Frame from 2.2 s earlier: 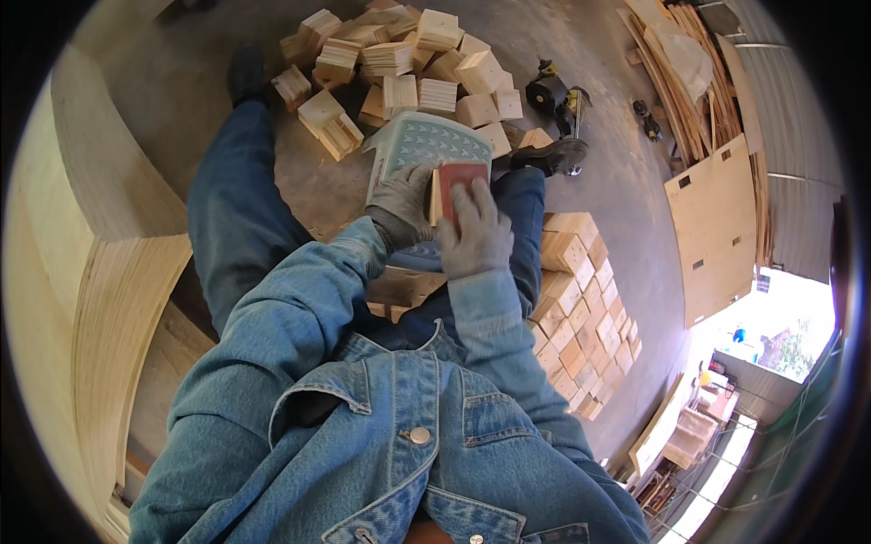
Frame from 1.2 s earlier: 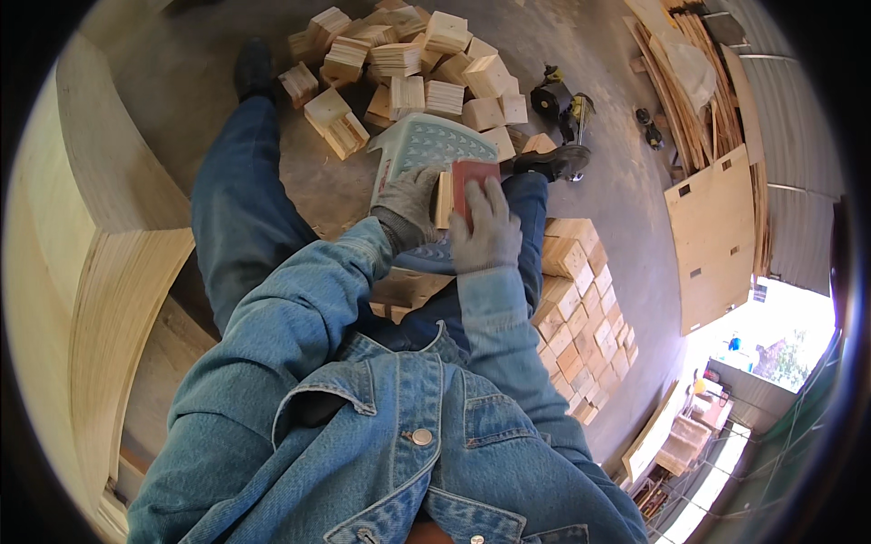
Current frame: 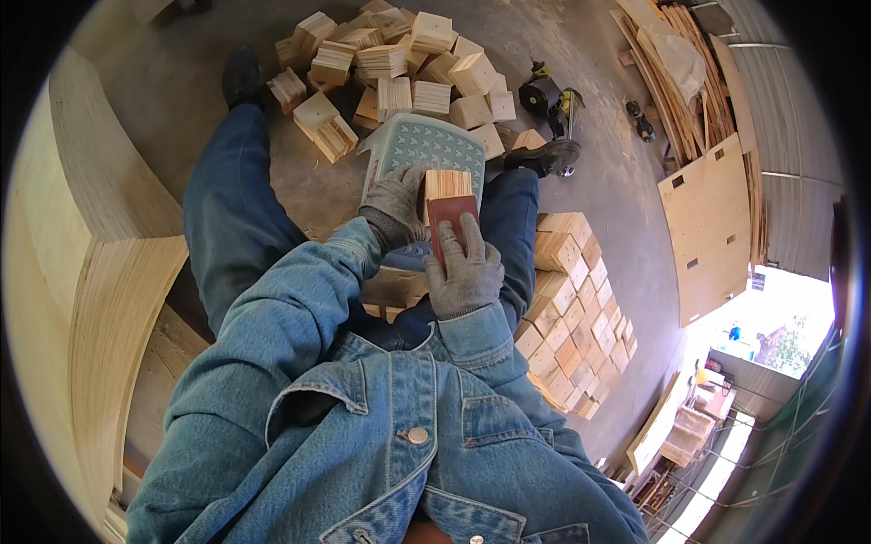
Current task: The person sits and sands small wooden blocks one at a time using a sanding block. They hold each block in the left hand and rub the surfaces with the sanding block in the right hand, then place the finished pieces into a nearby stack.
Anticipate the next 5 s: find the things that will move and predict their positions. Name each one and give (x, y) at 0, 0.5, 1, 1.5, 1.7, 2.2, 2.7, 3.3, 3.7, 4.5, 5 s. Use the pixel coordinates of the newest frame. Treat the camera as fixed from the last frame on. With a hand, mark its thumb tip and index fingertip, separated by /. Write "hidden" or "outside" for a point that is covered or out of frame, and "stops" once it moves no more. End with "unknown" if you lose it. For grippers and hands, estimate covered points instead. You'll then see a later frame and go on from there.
layered plywood cube block: (448, 188) (435, 205) (448, 192) (429, 192) (426, 202) (432, 200) (438, 198) (447, 196) (442, 186) (436, 200) (430, 197)
reddish-brown sanding block: (453, 226) (458, 144) (456, 233) (451, 160) (448, 188) (460, 200) (469, 186) (473, 231) (485, 238) (453, 251) (469, 241)
left hand: (438, 228)/(428, 168) (440, 226)/(427, 169) (438, 226)/(426, 169) (428, 209)/(424, 169) (430, 215)/(424, 170) (436, 230)/(425, 168) (435, 227)/(424, 168) (434, 226)/(426, 173) (416, 216)/(430, 161) (425, 230)/(423, 170) (433, 236)/(421, 170)
right hand: (432, 266)/(447, 228) (438, 174)/(452, 141) (436, 273)/(448, 237) (429, 200)/(443, 163) (427, 228)/(437, 190) (439, 239)/(449, 202) (448, 220)/(463, 185) (456, 265)/(477, 231) (467, 264)/(492, 236) (441, 277)/(458, 250) (451, 275)/(469, 242)

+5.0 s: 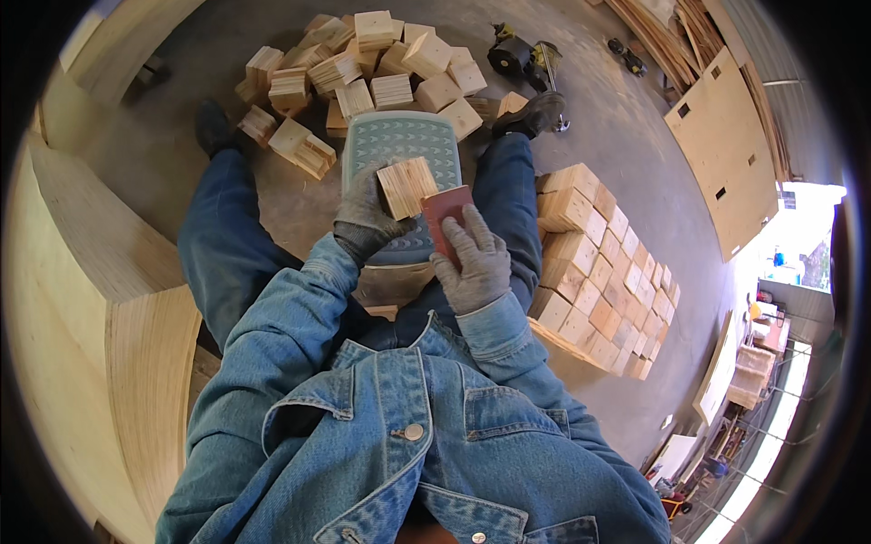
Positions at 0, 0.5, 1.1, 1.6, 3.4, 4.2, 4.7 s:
reddish-brown sanding block: (450, 222) (425, 125) (464, 212) (434, 141) (411, 137) (404, 134) (442, 228)
left hand: (419, 225)/(392, 164) (423, 227)/(404, 169) (419, 218)/(401, 167) (421, 222)/(402, 168) (425, 217)/(410, 168) (425, 220)/(411, 169) (430, 217)/(419, 172)
right hand: (441, 261)/(450, 223) (425, 150)/(433, 118) (466, 220)/(473, 194) (428, 174)/(437, 138) (404, 176)/(408, 139) (399, 174)/(402, 138) (433, 271)/(434, 234)

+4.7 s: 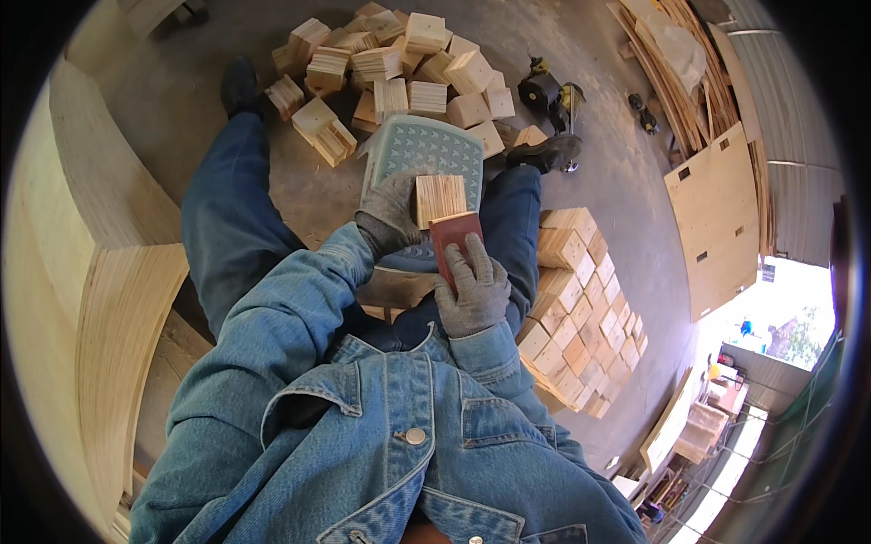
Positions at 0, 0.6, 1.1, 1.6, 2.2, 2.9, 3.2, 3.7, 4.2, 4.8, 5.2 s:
reddish-brown sanding block: (457, 243) (460, 141) (474, 237) (473, 154) (479, 216) (478, 225) (473, 216) (468, 172) (470, 223) (462, 177) (457, 234)
left hand: (443, 229)/(440, 184) (433, 233)/(431, 183) (430, 227)/(426, 172) (431, 232)/(427, 180) (429, 226)/(428, 176) (427, 229)/(426, 174) (431, 231)/(427, 177) (434, 230)/(428, 177) stops
right hand: (440, 282)/(450, 247) (446, 175)/(458, 142) (456, 271)/(470, 238) (458, 188)/(472, 156) (463, 250)/(474, 216) (460, 258)/(475, 223) (455, 252)/(467, 217) (449, 206)/(463, 172) (450, 256)/(463, 223) (442, 212)/(457, 176) (440, 272)/(450, 236)

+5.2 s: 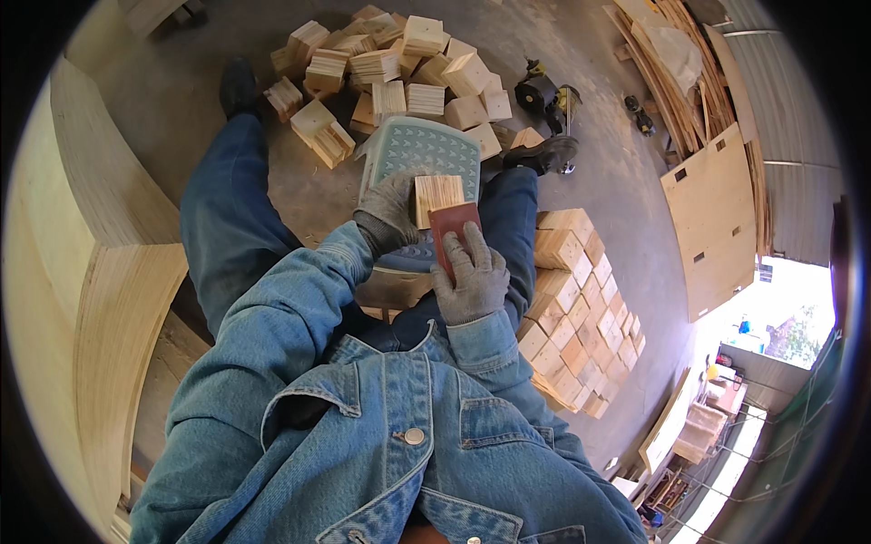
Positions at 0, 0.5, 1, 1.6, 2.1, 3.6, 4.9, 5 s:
layered plywood cube block: (438, 196) (423, 206) (442, 193) (424, 206) (439, 196) (432, 197) (433, 186) (437, 190)
reddish-brown sanding block: (456, 234) (444, 154) (447, 234) (445, 154) (445, 242) (462, 241) (479, 202) (479, 192)
left hand: (435, 229)/(433, 181) (435, 231)/(433, 181) (438, 226)/(440, 181) (434, 230)/(430, 181) (438, 227)/(437, 180) (425, 227)/(411, 163) (443, 218)/(419, 169) (444, 223)/(423, 170)
right hand: (439, 272)/(449, 237) (428, 190)/(440, 156) (430, 275)/(439, 237) (430, 190)/(442, 155) (431, 282)/(439, 246) (449, 258)/(468, 235) (459, 237)/(478, 204) (462, 227)/(476, 193)

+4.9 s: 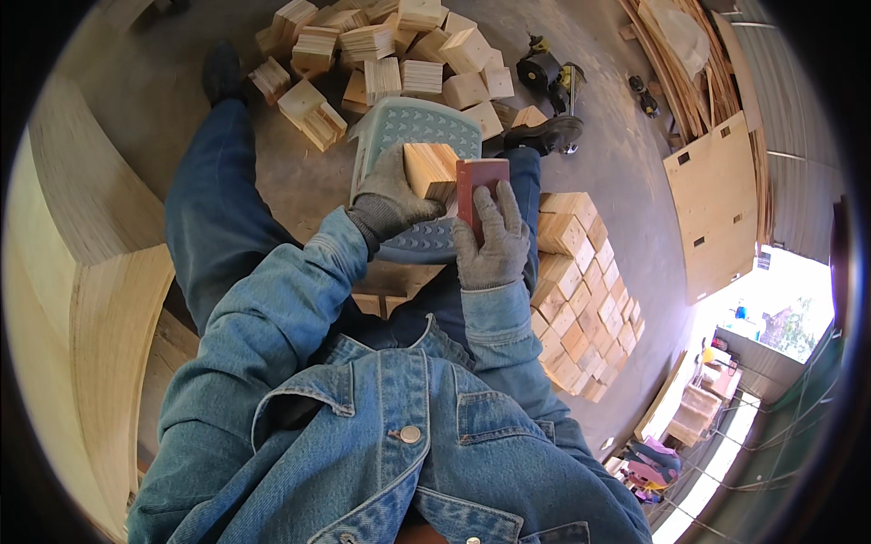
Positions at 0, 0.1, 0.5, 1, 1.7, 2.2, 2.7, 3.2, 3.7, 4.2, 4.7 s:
layered plywood cube block: (431, 171) (436, 176) (444, 184) (440, 185) (437, 187) (442, 189) (440, 185) stops
reddish-brown sanding block: (482, 190) (482, 179) (502, 194) (492, 178) (480, 200) (515, 202) (501, 205) (464, 187) (472, 182) stops
left hand: (442, 206)/(416, 153) (443, 211)/(420, 153) (437, 219)/(425, 155) stops
right hand: (460, 228)/(480, 193) (462, 217)/(479, 180) (486, 221)/(505, 191) (478, 212)/(495, 181) (472, 232)/(487, 202) (494, 231)/(510, 202) (485, 232)/(503, 205) (451, 226)/(466, 192) (460, 217)/(477, 186) (459, 218)/(473, 187) (459, 210)/(474, 179)

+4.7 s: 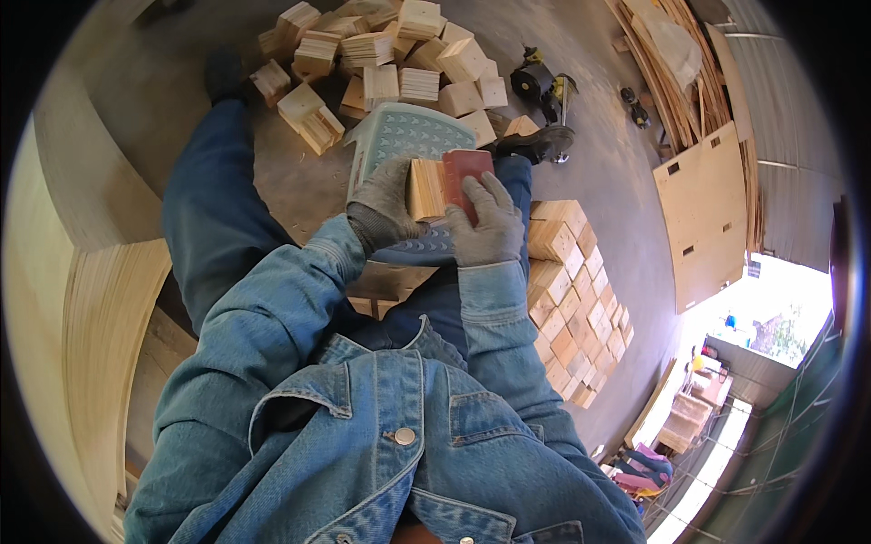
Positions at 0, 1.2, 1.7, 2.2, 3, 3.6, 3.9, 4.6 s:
reddish-brown sanding block: (468, 181) (461, 154) (454, 185) (455, 190) (468, 147) (471, 175) (471, 178) (472, 149)
left hand: (430, 226)/(420, 160) (426, 207)/(419, 160) (428, 209)/(423, 162) (430, 208)/(427, 164) (426, 212)/(420, 155) stops
right hand: (453, 214)/(468, 183) (443, 185)/(457, 150) (435, 218)/(450, 185) (437, 223)/(452, 189) (447, 175)/(464, 145) (455, 210)/(467, 176) (452, 210)/(464, 178) (453, 181)/(465, 150)

